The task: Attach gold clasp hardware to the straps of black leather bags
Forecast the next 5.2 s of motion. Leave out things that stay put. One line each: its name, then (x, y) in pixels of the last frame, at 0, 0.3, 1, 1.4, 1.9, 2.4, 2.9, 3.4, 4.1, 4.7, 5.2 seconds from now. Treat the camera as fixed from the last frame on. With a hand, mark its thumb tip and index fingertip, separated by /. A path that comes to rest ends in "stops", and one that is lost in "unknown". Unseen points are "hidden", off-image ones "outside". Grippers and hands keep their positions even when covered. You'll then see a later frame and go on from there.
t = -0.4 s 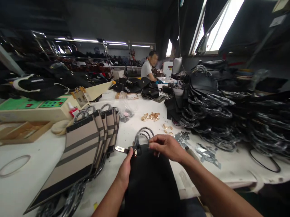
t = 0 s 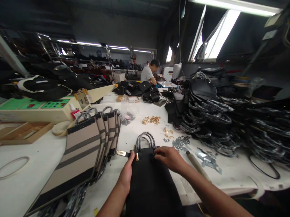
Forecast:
black leather bag panel with handle and striped beige backing: (151, 183) (151, 183) (148, 180) (148, 180) (147, 178) (148, 178) (146, 178) stops
small gold clasp: (155, 156) (152, 154) (148, 153) (150, 153) (152, 154) (153, 154) (150, 152) (149, 154) stops
left hand: (138, 153)/(149, 156) (137, 153)/(148, 156) (135, 152)/(144, 152) (135, 152)/(144, 152) unknown
right hand: (157, 157)/(154, 155) (154, 155)/(150, 153) (150, 155)/(145, 155) (152, 155)/(147, 154) (153, 155)/(151, 156) (154, 157)/(153, 156) (152, 155)/(150, 155) (150, 156)/(148, 155) (149, 156)/(147, 155) (148, 156)/(149, 157) (148, 157)/(147, 154)

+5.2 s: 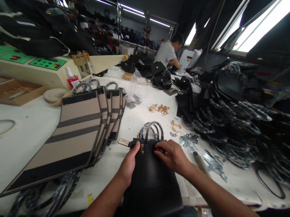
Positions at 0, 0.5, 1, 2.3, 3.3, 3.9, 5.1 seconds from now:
black leather bag panel with handle and striped beige backing: (152, 176) (152, 172) (151, 174) (155, 176) (155, 176) (154, 175) (155, 171)

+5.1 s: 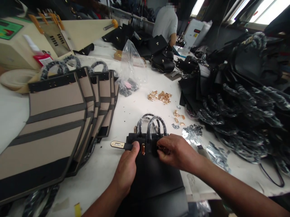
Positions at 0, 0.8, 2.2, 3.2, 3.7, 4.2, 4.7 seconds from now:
black leather bag panel with handle and striped beige backing: (156, 178) (156, 182) (157, 178) (159, 181) (158, 183) outside outside
small gold clasp: (160, 148) (158, 151) hidden hidden (167, 154) hidden hidden
left hand: (139, 141)/(147, 143) (140, 145)/(145, 165) (149, 146)/(148, 142) (149, 150)/(148, 143) (150, 161)/(147, 150) (171, 204)/(174, 187) outside
right hand: (162, 151)/(161, 151) (158, 152)/(157, 150) (160, 148)/(153, 146) (160, 147)/(159, 152) (171, 165)/(166, 135) (197, 200)/(192, 193) outside

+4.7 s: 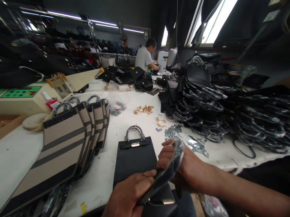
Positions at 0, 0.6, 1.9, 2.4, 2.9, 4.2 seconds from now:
black leather bag panel with handle and striped beige backing: (156, 202) (146, 203) (22, 156) (53, 155) stops
black leather bag panel with handle and strap: (135, 166) (135, 166) (135, 166) (131, 167) (140, 167) (140, 180)
left hand: (148, 196)/(156, 183) (129, 202)/(129, 184) unknown
right hand: (161, 173)/(162, 173) (162, 202)/(156, 195) (58, 110)/(51, 103) (129, 128)/(128, 125) (166, 126)/(164, 127) (143, 159)/(139, 156)

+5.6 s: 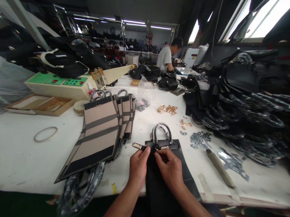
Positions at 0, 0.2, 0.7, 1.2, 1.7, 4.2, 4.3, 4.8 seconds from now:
black leather bag panel with handle and strap: (161, 181) (159, 181) (159, 180) (159, 181) (161, 182) (191, 192) (183, 186) (172, 176)
small gold clasp: hidden hidden hidden hidden hidden (180, 149) (182, 147) (175, 152)
left hand: (149, 148)/(151, 153) (150, 148)/(151, 149) (149, 148)/(150, 148) (148, 147)/(149, 145) (148, 148)/(149, 146) (190, 164)/(177, 153) (183, 156)/(180, 147) (170, 148)/(169, 150)
right hand: (157, 154)/(157, 154) (156, 154)/(155, 155) (155, 153)/(154, 149) (153, 152)/(150, 150) (154, 152)/(153, 152) (181, 150)/(181, 152) (183, 150)/(182, 151) (177, 155)/(177, 156)

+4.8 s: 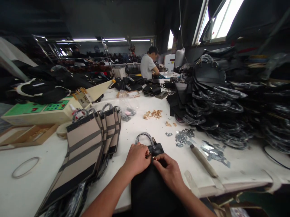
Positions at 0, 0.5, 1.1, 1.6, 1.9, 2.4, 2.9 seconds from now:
black leather bag panel with handle and strap: (152, 183) (150, 183) (155, 181) (153, 184) (153, 187) (154, 189) (155, 191)
small gold clasp: (154, 158) (153, 157) (161, 149) (160, 150) (161, 152) (159, 154) (160, 155)
left hand: (149, 155)/(149, 157) (151, 144)/(154, 143) (156, 156)/(152, 150) (155, 158)/(153, 152) (155, 158)/(153, 154) (156, 159)/(155, 154) (157, 160)/(154, 158)
right hand: (155, 160)/(156, 161) (155, 160)/(156, 161) (162, 149)/(164, 150) (163, 153)/(159, 149) (162, 155)/(160, 151) (162, 157)/(159, 153) (165, 159)/(161, 159)

